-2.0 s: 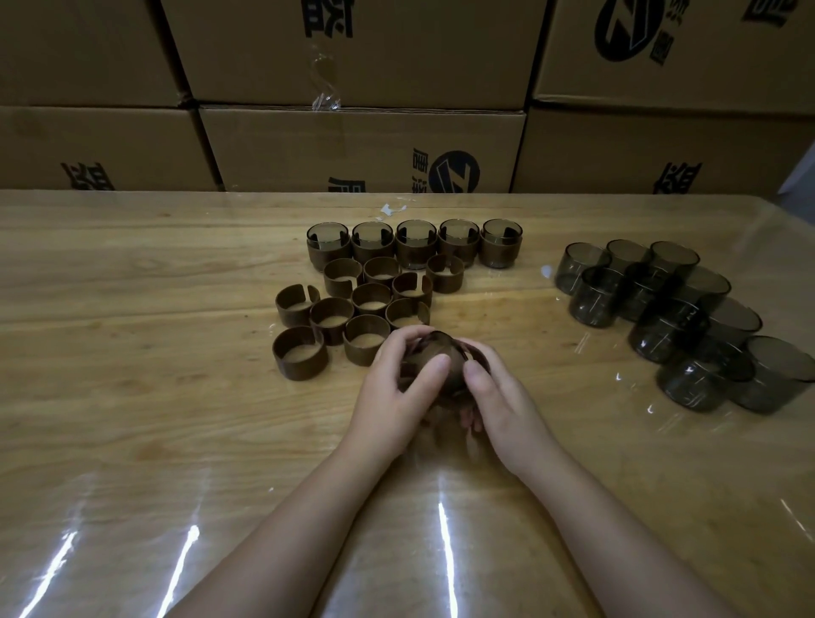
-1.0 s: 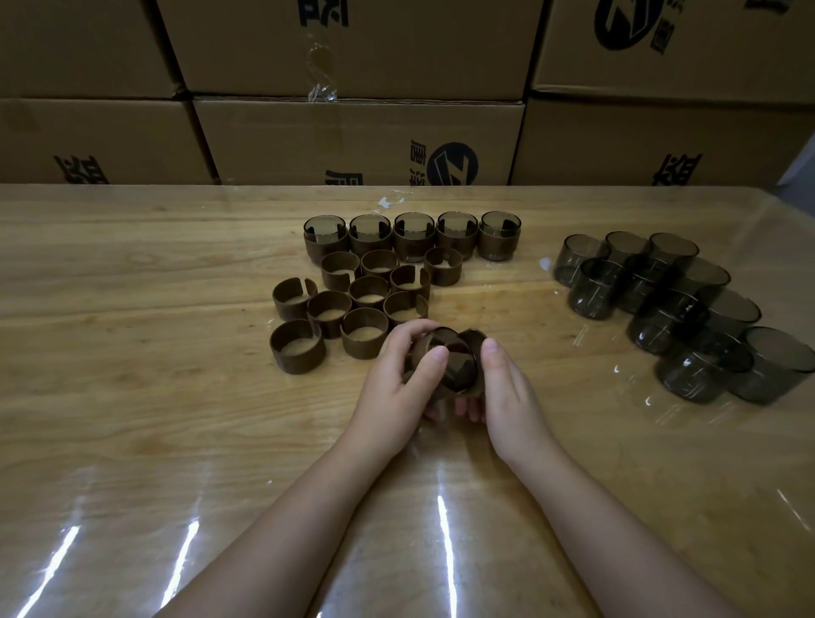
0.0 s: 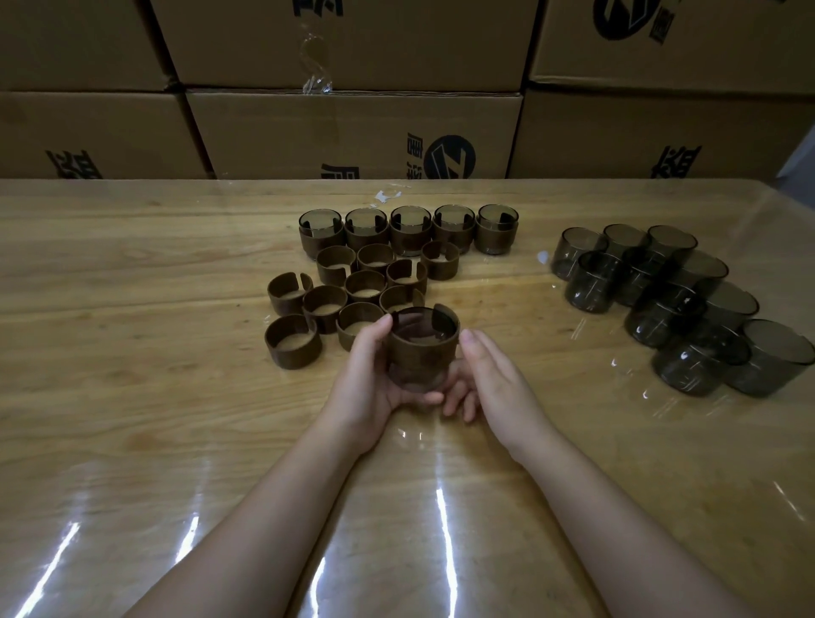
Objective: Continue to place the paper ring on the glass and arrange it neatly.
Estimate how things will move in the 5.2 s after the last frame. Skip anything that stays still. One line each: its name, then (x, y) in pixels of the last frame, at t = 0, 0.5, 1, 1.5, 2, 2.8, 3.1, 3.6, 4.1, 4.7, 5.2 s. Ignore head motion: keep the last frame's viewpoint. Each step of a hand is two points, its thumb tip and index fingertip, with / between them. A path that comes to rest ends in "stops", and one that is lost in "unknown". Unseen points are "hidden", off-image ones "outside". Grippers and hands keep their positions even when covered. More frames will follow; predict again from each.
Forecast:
smoky glass cup: (423, 348) (433, 348) (437, 343) (452, 338) (450, 337) (429, 336) (427, 330) (429, 331) (433, 333) (435, 337) (440, 345)
brown paper ring: (423, 344) (434, 343) (437, 344) (452, 343) (450, 344) (438, 330) (429, 322) (429, 331) (433, 333) (435, 336) (440, 346)
left hand: (399, 315)/(437, 325) (413, 322)/(444, 317) (411, 324)/(441, 313) (421, 316)/(448, 318) (419, 323)/(447, 319) (436, 326)/(430, 304) (410, 333)/(425, 312) (411, 330)/(415, 294) (416, 326)/(416, 296) (421, 325)/(427, 305) (426, 335)/(420, 294)
right hand: (456, 326)/(433, 340) (463, 323)/(446, 335) (464, 323)/(445, 327) (483, 315)/(451, 324) (476, 319)/(451, 315) (473, 333)/(470, 302) (431, 362)/(451, 298) (448, 348)/(451, 295) (448, 344)/(452, 295) (449, 344)/(452, 303) (444, 361)/(459, 336)

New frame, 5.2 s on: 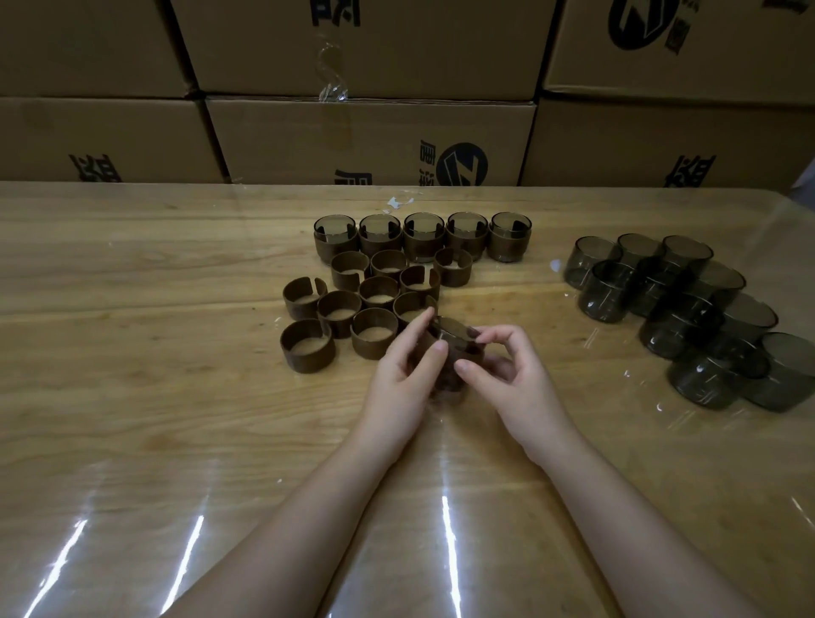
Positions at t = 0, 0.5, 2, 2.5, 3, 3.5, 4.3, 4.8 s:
smoky glass cup: (453, 352) (478, 328) (503, 318) (503, 324) (377, 235) (337, 260) stops
brown paper ring: (453, 353) (478, 327) (503, 318) (503, 324) (377, 239) (337, 264) (334, 262) (333, 269)
brown paper ring: (453, 266) (453, 266) (459, 274) (454, 324) stops
brown paper ring: (379, 293) (379, 293) (379, 293) (379, 293) (379, 293) (379, 293) (379, 293) (367, 338)
brown paper ring: (339, 313) (339, 313) (339, 313) (339, 313) (339, 313) (339, 313) (339, 313) (378, 338)
brown paper ring: (413, 310) (416, 315) (422, 386) stops
brown paper ring: (307, 345) (307, 345) (307, 345) (307, 345) (307, 345) (307, 345) (307, 345) (306, 372)
left hand: (440, 341)/(434, 301) (408, 297)/(402, 284) (468, 290)/(473, 248) (481, 345)/(499, 277) (399, 259)/(374, 200) (354, 280)/(322, 238) (347, 270)/(317, 236) (350, 306)/(331, 277)
right hand: (457, 368)/(473, 343) (484, 342)/(508, 333) (507, 331)/(530, 325) (509, 332)/(534, 319) (503, 332)/(522, 297) (503, 331)/(517, 300) (496, 336)/(502, 311) (425, 398)/(430, 324)

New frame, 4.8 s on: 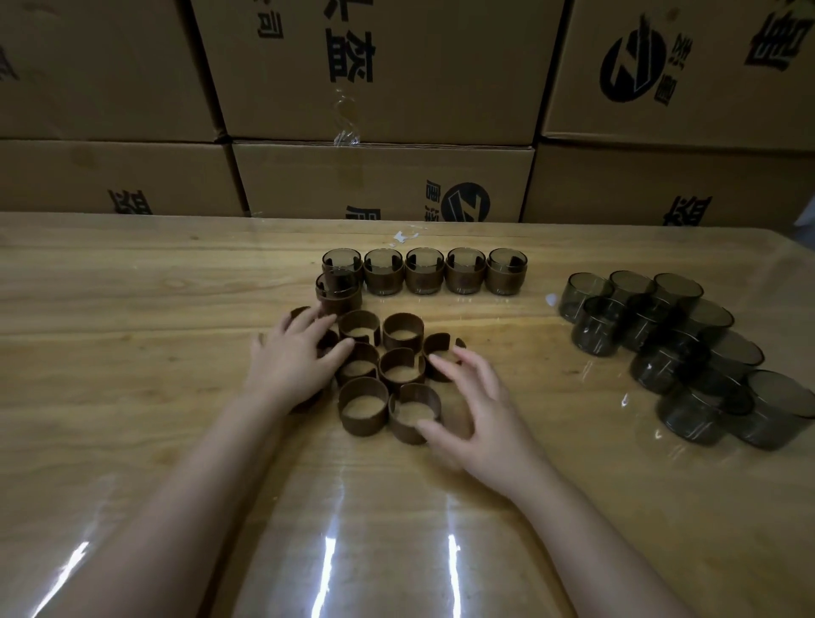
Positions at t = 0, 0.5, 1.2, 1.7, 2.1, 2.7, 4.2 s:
smoky glass cup with brown sleeve: (506, 271) (506, 271) (506, 271) (506, 271) (500, 269) (430, 223) (378, 292)
brown paper ring: (444, 354) (466, 345) stops
brown paper ring: (359, 330) (386, 326) stops
brown paper ring: (402, 333) (426, 327) stops
brown paper ring: (401, 370) (428, 357) (433, 354) (425, 355) stops
brown paper ring: (304, 321) (331, 325) (337, 334) stops
brown paper ring: (358, 364) (381, 352) (370, 351) (362, 350) stops
brown paper ring: (358, 364) (394, 381) (387, 379) (380, 378) stops
brown paper ring: (415, 412) (432, 399) (439, 399) stops
brown paper ring: (363, 405) (377, 426) (357, 420) (335, 413) stops
brown paper ring: (303, 395) (317, 392) (342, 386) (324, 378) stops
left hand: (351, 334)/(336, 307) (396, 349)/(380, 307) (430, 351)/(420, 343) (492, 428)/(481, 438) (513, 451)/(487, 467) (503, 428)/(462, 451) (494, 432)/(470, 456)
right hand: (415, 424)/(424, 353) (424, 416)/(432, 357) (446, 387)/(451, 349) (497, 366)/(486, 358) (510, 277)/(509, 241) (435, 237)/(435, 225) (587, 333)/(595, 310)

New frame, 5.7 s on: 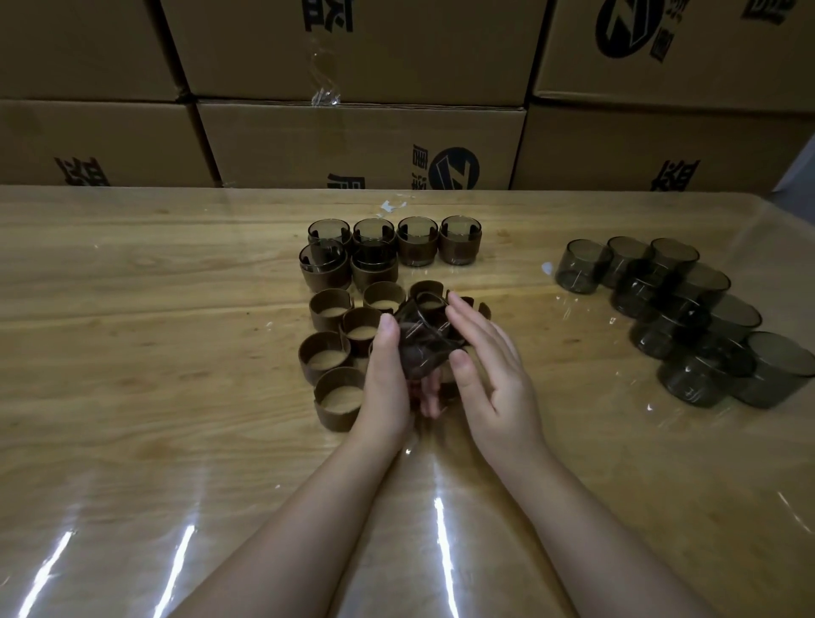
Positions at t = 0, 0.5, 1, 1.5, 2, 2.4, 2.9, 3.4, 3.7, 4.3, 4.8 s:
smoky glass cup: (424, 338) (421, 325) (440, 319) (438, 346) (424, 334) (425, 327) (436, 317) (450, 347) (454, 360) (489, 348) (471, 349)
left hand: (393, 309)/(448, 361) (445, 330)/(406, 304) (458, 338)/(409, 279) (425, 327)/(445, 331) (385, 320)/(444, 330) (419, 330)/(409, 300) (452, 337)/(402, 282) (461, 351)/(434, 296) (459, 355)/(446, 317) (481, 348)/(466, 290) (455, 345)/(446, 295)
right hand: (457, 345)/(448, 307) (459, 343)/(452, 309) (475, 331)/(460, 314) (480, 334)/(458, 313) (452, 344)/(446, 300) (465, 341)/(456, 295) (464, 339)/(447, 312) (484, 338)/(474, 294) (472, 349)/(464, 317) (518, 331)/(477, 318) (501, 338)/(478, 320)

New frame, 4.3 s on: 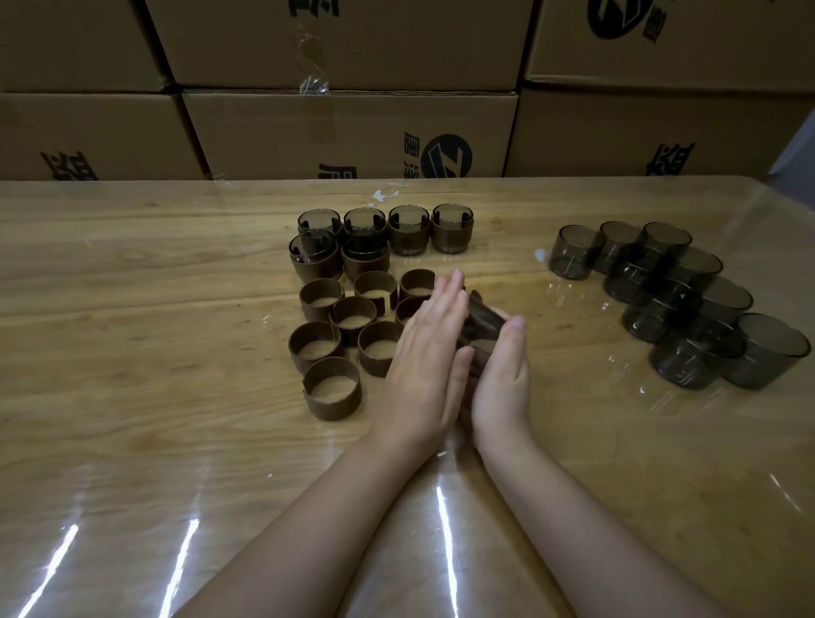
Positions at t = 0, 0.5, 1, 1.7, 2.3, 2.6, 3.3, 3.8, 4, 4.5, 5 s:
smoky glass cup: (478, 334) (459, 335) (454, 342) (454, 335) (468, 349) (441, 352) (461, 360) (448, 351) (435, 344) (444, 337) (420, 319)
left hand: (469, 334)/(454, 276) (443, 331)/(435, 282) (441, 326)/(427, 276) (419, 319)/(448, 310) (466, 350)/(451, 289) (453, 327)/(460, 309) (468, 361)/(448, 300) (425, 326)/(432, 293) (408, 313)/(452, 311) (423, 313)/(440, 329) (391, 303)/(410, 301)
right hand: (507, 317)/(467, 305) (489, 324)/(467, 306) (471, 325)/(463, 308) (433, 346)/(467, 291) (509, 311)/(469, 295) (464, 331)/(436, 302) (499, 314)/(452, 284) (468, 330)/(452, 305) (450, 336)/(441, 321) (500, 312)/(473, 296) (474, 342)/(471, 303)

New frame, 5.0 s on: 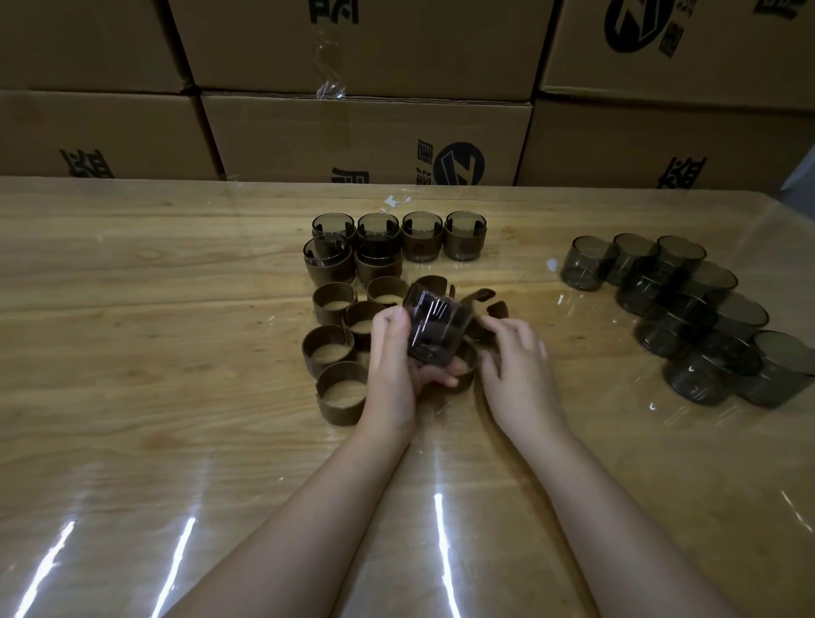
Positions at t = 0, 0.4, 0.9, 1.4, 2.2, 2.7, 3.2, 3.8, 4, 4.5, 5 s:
smoky glass cup: (436, 326) (463, 336) (448, 331) (430, 334) (443, 346) (457, 341) (453, 342) (453, 343) (455, 343) (462, 341) (443, 326)
brown paper ring: (484, 313) (518, 306) (501, 314) (468, 328) (471, 337) (473, 335) (471, 338) (471, 338) (472, 338) (454, 344) (442, 335)
left hand: (407, 310)/(424, 307) (492, 360)/(441, 295) (475, 349)/(428, 292) (437, 336)/(421, 302) (449, 337)/(444, 307) (465, 341)/(451, 297) (464, 351)/(445, 298) (466, 349)/(448, 299) (469, 350)/(448, 298) (465, 346)/(448, 292) (420, 327)/(411, 280)
right hand: (487, 350)/(484, 311) (502, 326)/(497, 322) (516, 317)/(489, 328) (465, 343)/(463, 349) (475, 332)/(488, 284) (500, 315)/(457, 289) (503, 317)/(467, 287) (503, 320)/(467, 307) (504, 320)/(467, 306) (490, 320)/(464, 306) (472, 316)/(458, 294)

